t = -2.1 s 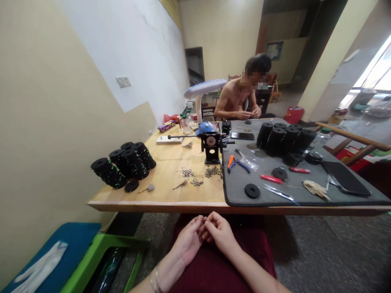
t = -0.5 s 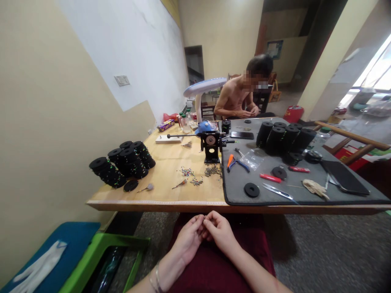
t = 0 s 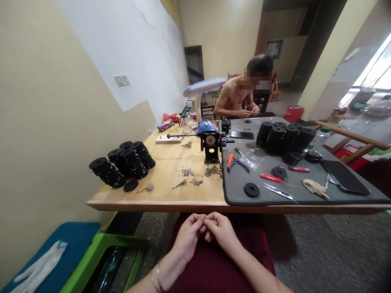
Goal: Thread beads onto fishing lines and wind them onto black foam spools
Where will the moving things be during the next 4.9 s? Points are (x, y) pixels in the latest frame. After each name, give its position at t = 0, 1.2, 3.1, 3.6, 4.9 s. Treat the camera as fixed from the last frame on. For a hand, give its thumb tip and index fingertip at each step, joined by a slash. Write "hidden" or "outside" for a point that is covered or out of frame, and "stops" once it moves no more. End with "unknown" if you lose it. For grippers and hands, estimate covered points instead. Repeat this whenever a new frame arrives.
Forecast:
blue-handled pliers: (238, 162) (238, 162) (241, 164) (207, 208) (205, 233)
thin fishing line with tiny fitting: (205, 218) (206, 224) hidden (235, 221) (217, 225)
left hand: (204, 216)/(204, 222) (205, 215)/(202, 223) (241, 167)/(238, 164) (209, 198)/(207, 208) (205, 240)/(202, 242)
right hand: (203, 218)/(205, 223) (208, 224)/(211, 231) unknown

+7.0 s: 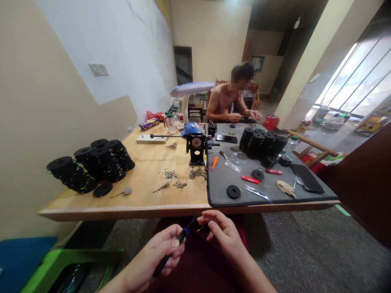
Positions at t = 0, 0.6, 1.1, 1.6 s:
blue-handled pliers: (178, 241) (181, 228) (221, 180) (217, 182)
thin fishing line with tiny fitting: (200, 228) (202, 225) (217, 222) (209, 221)
left hand: (182, 242)/(179, 244) (186, 233)/(181, 235) (222, 186)/(217, 180) (210, 217)/(213, 210)
right hand: (209, 221)/(203, 214) (203, 221)/(206, 230) (220, 220)/(221, 228) (210, 220)/(213, 228)

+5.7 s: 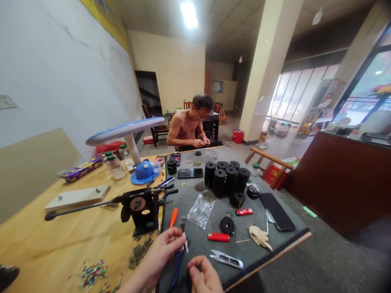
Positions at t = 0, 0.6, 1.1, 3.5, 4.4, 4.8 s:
small tool with gray head and white stem: (185, 232) (176, 246) (176, 248) outside outside outside
thin fishing line with tiny fitting: (188, 266) (179, 264) (179, 262) hidden outside outside
left hand: (187, 237)/(183, 239) (180, 255)/(176, 258) (180, 252)/(174, 259) outside/(166, 287) outside outside
right hand: (194, 266)/(190, 269) (179, 261)/(182, 272) (179, 260)/(183, 272) unknown

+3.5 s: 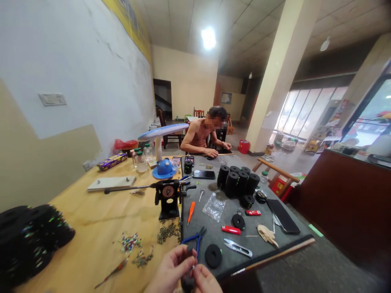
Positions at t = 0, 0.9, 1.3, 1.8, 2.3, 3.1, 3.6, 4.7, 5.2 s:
small tool with gray head and white stem: (188, 278) outside outside outside outside outside outside outside outside
left hand: (195, 256)/(195, 254) outside outside outside outside outside outside outside outside

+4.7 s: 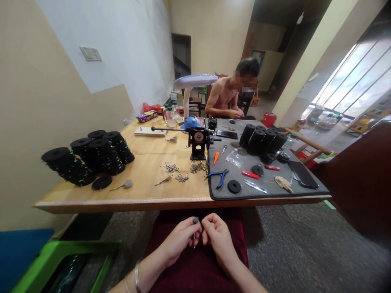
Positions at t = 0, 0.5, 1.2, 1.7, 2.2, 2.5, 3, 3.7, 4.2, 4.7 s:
small tool with gray head and white stem: (195, 224) (197, 225) (191, 221) (192, 220) (194, 223) (196, 225) (196, 224) (192, 216) (181, 214) (191, 217)
thin fishing line with tiny fitting: (202, 222) (202, 223) (200, 227) (199, 228) (200, 226) (201, 224) (206, 222) (198, 231) (206, 228) (202, 228)
left hand: (203, 223)/(199, 232) (206, 225)/(203, 233) (201, 220)/(196, 225) (202, 220)/(197, 226) (200, 224)/(198, 232) (201, 226)/(197, 236) (202, 226)/(199, 234) (198, 217)/(199, 221) (188, 210)/(191, 210) (203, 217)/(198, 224)
right hand: (203, 217)/(204, 225) (201, 219)/(204, 225) (200, 223)/(204, 232) (199, 225)/(202, 234) (200, 221)/(203, 229) (201, 221)/(203, 226) (206, 217)/(207, 226) (198, 228)/(201, 234) (205, 224)/(208, 229) (203, 222)/(205, 230)

